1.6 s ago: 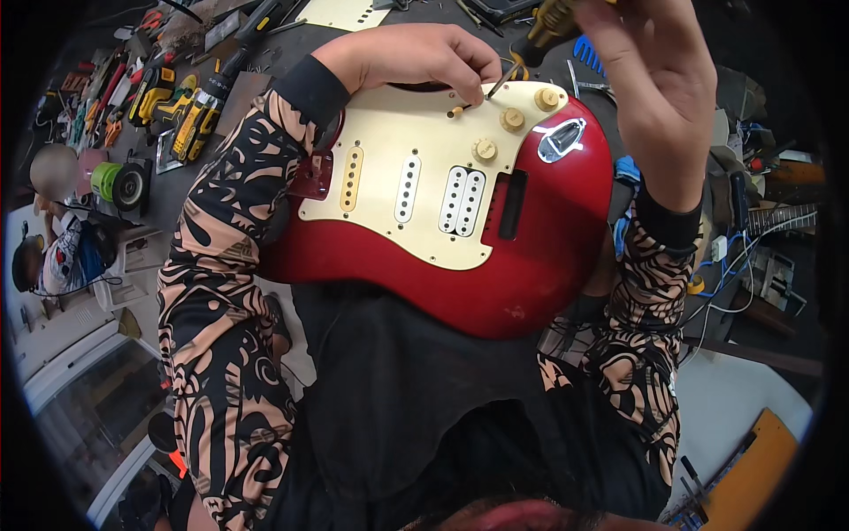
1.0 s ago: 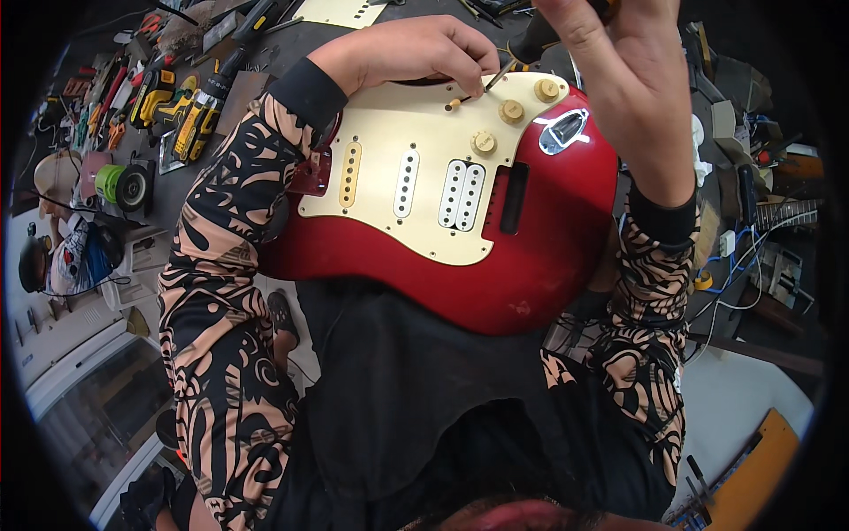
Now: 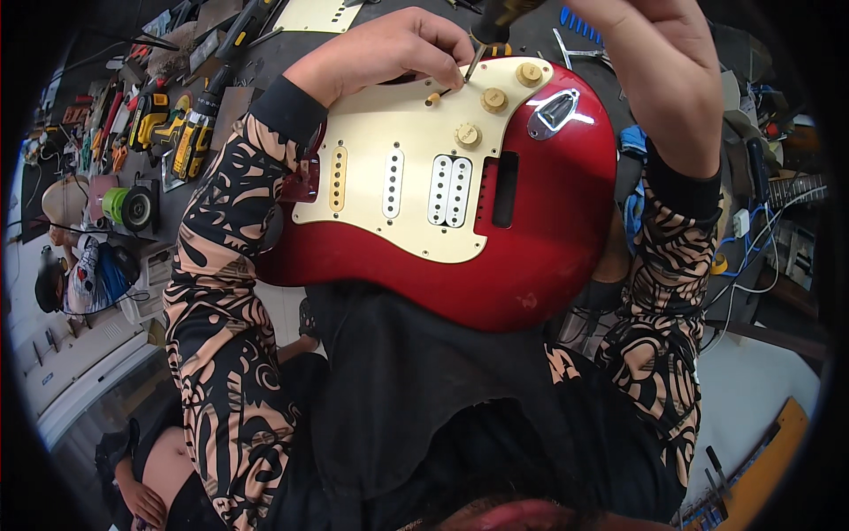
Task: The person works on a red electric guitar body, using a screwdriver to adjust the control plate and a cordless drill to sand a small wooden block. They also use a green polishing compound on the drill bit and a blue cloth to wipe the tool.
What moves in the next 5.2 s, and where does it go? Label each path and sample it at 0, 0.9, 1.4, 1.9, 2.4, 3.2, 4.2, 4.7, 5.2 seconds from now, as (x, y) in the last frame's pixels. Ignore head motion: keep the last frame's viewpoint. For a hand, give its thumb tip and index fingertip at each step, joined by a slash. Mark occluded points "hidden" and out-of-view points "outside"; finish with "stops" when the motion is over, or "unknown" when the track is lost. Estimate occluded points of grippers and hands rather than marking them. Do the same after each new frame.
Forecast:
black and yellow screwdriver: (491, 27) (494, 28) (486, 27) (488, 26) (480, 28) (495, 27) (420, 48) stops
left hand: (455, 82)/(462, 80) (459, 78)/(470, 75) (456, 79)/(478, 78) (449, 75)/(464, 74) (455, 80)/(462, 76) (450, 85)/(466, 73) (385, 10)/outside (229, 120)/(232, 104) (173, 250)/(161, 245)
right hand: outside outside outside outside outside (562, 7)/outside outside (576, 23)/(575, 10) (549, 46)/(545, 40)

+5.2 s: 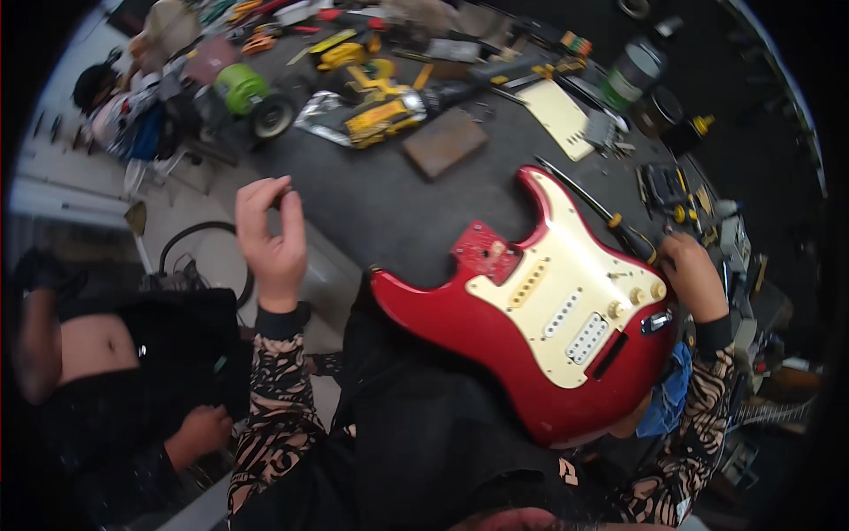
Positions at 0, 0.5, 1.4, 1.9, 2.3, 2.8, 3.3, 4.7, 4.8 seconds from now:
yellow cordless drill: (395, 114) (395, 114) (395, 114) (395, 83) (220, 107) (350, 392) (381, 408) stops
small metal screw: hidden hidden hidden (617, 443) (588, 419) (476, 431) (487, 427) (484, 408) (484, 408)
left hand: (291, 195)/(287, 180) (316, 237)/(317, 232) (360, 85)/(388, 70) (358, 59)/(399, 51) (225, 194)/(223, 105) (325, 382)/(371, 374) (368, 377)/(399, 409) (355, 378)/(391, 381) (355, 378)/(391, 381)
right hand: (668, 264)/(669, 258) (647, 372)/(648, 374) (592, 441)/(594, 434) (618, 449)/(622, 436) (595, 425)/(588, 408) (493, 431)/(474, 416) (499, 427)/(483, 411) (497, 406)/(482, 394) (497, 405)/(482, 394)

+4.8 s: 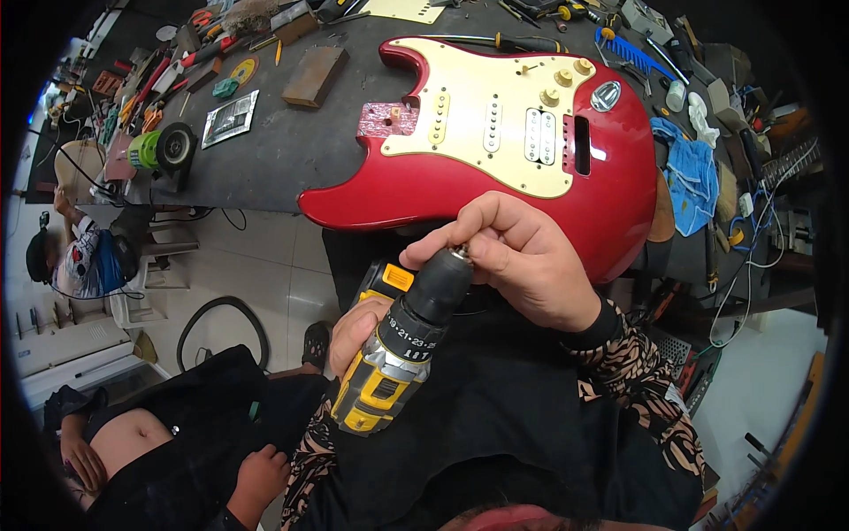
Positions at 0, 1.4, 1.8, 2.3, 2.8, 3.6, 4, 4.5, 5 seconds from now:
yellow cordless drill: (395, 348) (376, 366) (381, 367) (397, 368) (394, 366) (391, 356) stops
small metal screw: (463, 248) hidden hidden (471, 268) (470, 274) (477, 267) stops
left hand: (347, 326)/(387, 313) (328, 339)/(379, 322) (360, 352)/(359, 324) (344, 340)/(389, 343) (407, 357)/(370, 319) (421, 337)/(392, 293) (418, 376)/(369, 305) (422, 391)/(368, 311) (344, 313)/(385, 312)
right hand: (473, 236)/(448, 233) (464, 280)/(446, 271) (469, 259)/(452, 252) (479, 261)/(459, 254) (476, 268)/(462, 264) (486, 260)/(468, 255) (483, 263)/(475, 253) (487, 260)/(467, 252) (491, 267)/(475, 258)

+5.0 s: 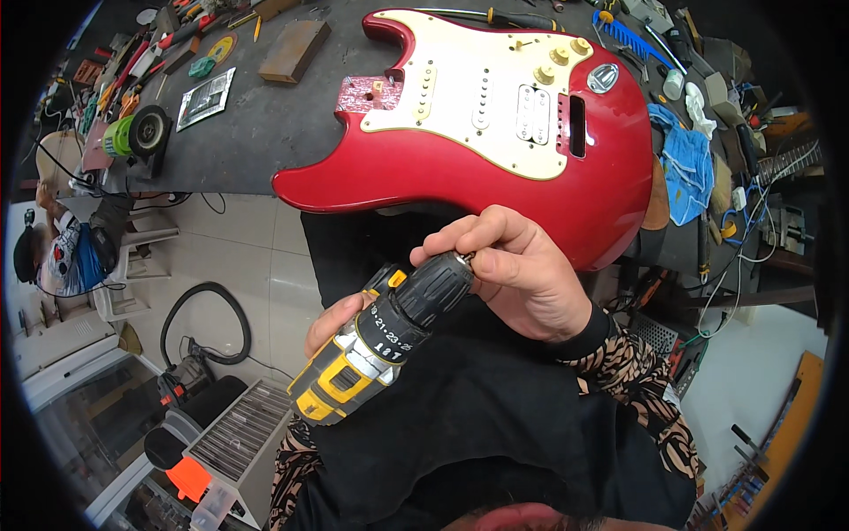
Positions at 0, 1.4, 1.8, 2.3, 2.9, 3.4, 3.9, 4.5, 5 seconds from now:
yellow cordless drill: (367, 345) (374, 346) (380, 345) (386, 365) (372, 351) (311, 322) (230, 338) (358, 302) (381, 304)
brown sanding block: (295, 52) (295, 52) (295, 52) (295, 52) (295, 52) (295, 52) (276, 59) (503, 158) (545, 180)
small metal screw: (468, 258) (473, 261) (475, 254) (482, 258) (466, 243) (343, 185) (219, 214) (480, 210) (502, 219)
left hand: (322, 301)/(365, 298) (330, 311)/(373, 301) (350, 306)/(383, 309) (344, 310)/(370, 300) (350, 315)/(339, 300) (345, 327)/(272, 286) (257, 347)/(205, 296) (383, 318)/(338, 254) (402, 321)/(370, 257)
right hand: (479, 254)/(461, 244) (483, 253)/(465, 242) (488, 299)/(376, 225) (438, 310)/(414, 325) (419, 320)/(385, 280) (360, 292)/(331, 212) (293, 59)/(252, 48) (618, 96)/(475, 35) (652, 133)/(526, 56)

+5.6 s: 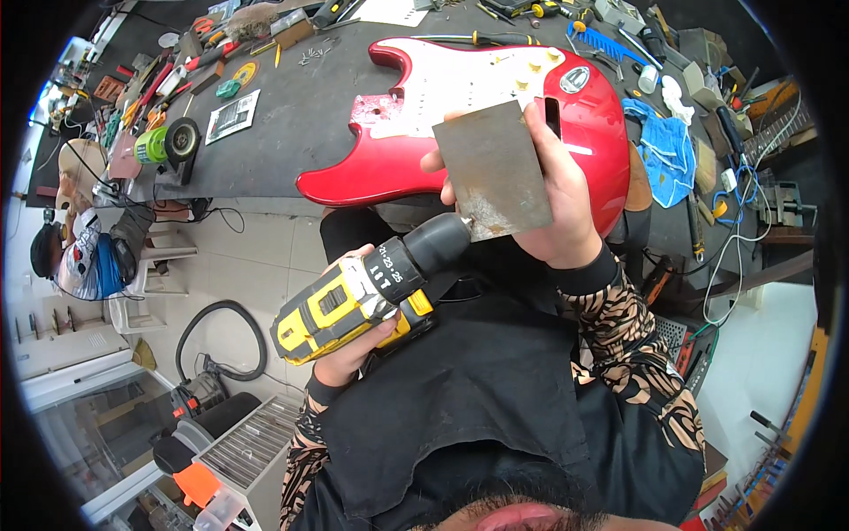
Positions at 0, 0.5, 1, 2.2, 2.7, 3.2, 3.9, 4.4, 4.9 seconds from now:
yellow cordless drill: (365, 295) (347, 303) (319, 334) (310, 326) stops
brown sanding block: (492, 171) (468, 197) (405, 239) (390, 227) (377, 241) (377, 251) (379, 258) stops
small metal screw: (470, 222) (449, 235) (398, 260) (379, 259) (379, 263) (378, 260) (384, 265) (387, 271) (381, 265)
left hand: (389, 319)/(349, 248) (368, 331)/(334, 255) (345, 360)/(317, 292) (331, 347)/(309, 293) (336, 355)/(308, 303) (334, 350)/(306, 302) (335, 351)/(314, 305) (331, 352)/(324, 319) (332, 350)/(325, 326)
right hand: (534, 105)/(449, 119) (486, 127)/(411, 161) (407, 169)/(345, 213) (405, 165)/(350, 199) (384, 187)/(347, 205) (379, 205)/(352, 216) (373, 220)/(349, 224) (376, 210)/(348, 238) (380, 212)/(352, 226)

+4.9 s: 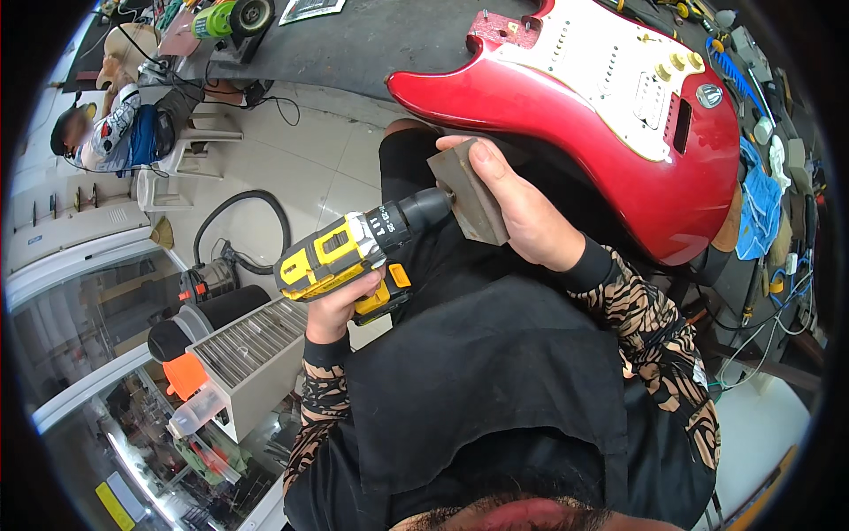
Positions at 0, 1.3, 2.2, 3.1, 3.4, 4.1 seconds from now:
yellow cordless drill: (352, 248) (364, 264) (375, 271) (373, 255) (368, 252) (364, 247)
small metal screw: (452, 196) (457, 195) (466, 199) (471, 210) (467, 213) (449, 183)
left hand: (371, 275)/(370, 245) (390, 278)/(365, 224) (396, 281)/(381, 228) (392, 283)/(375, 226) (383, 277)/(379, 240) (386, 269)/(358, 217)

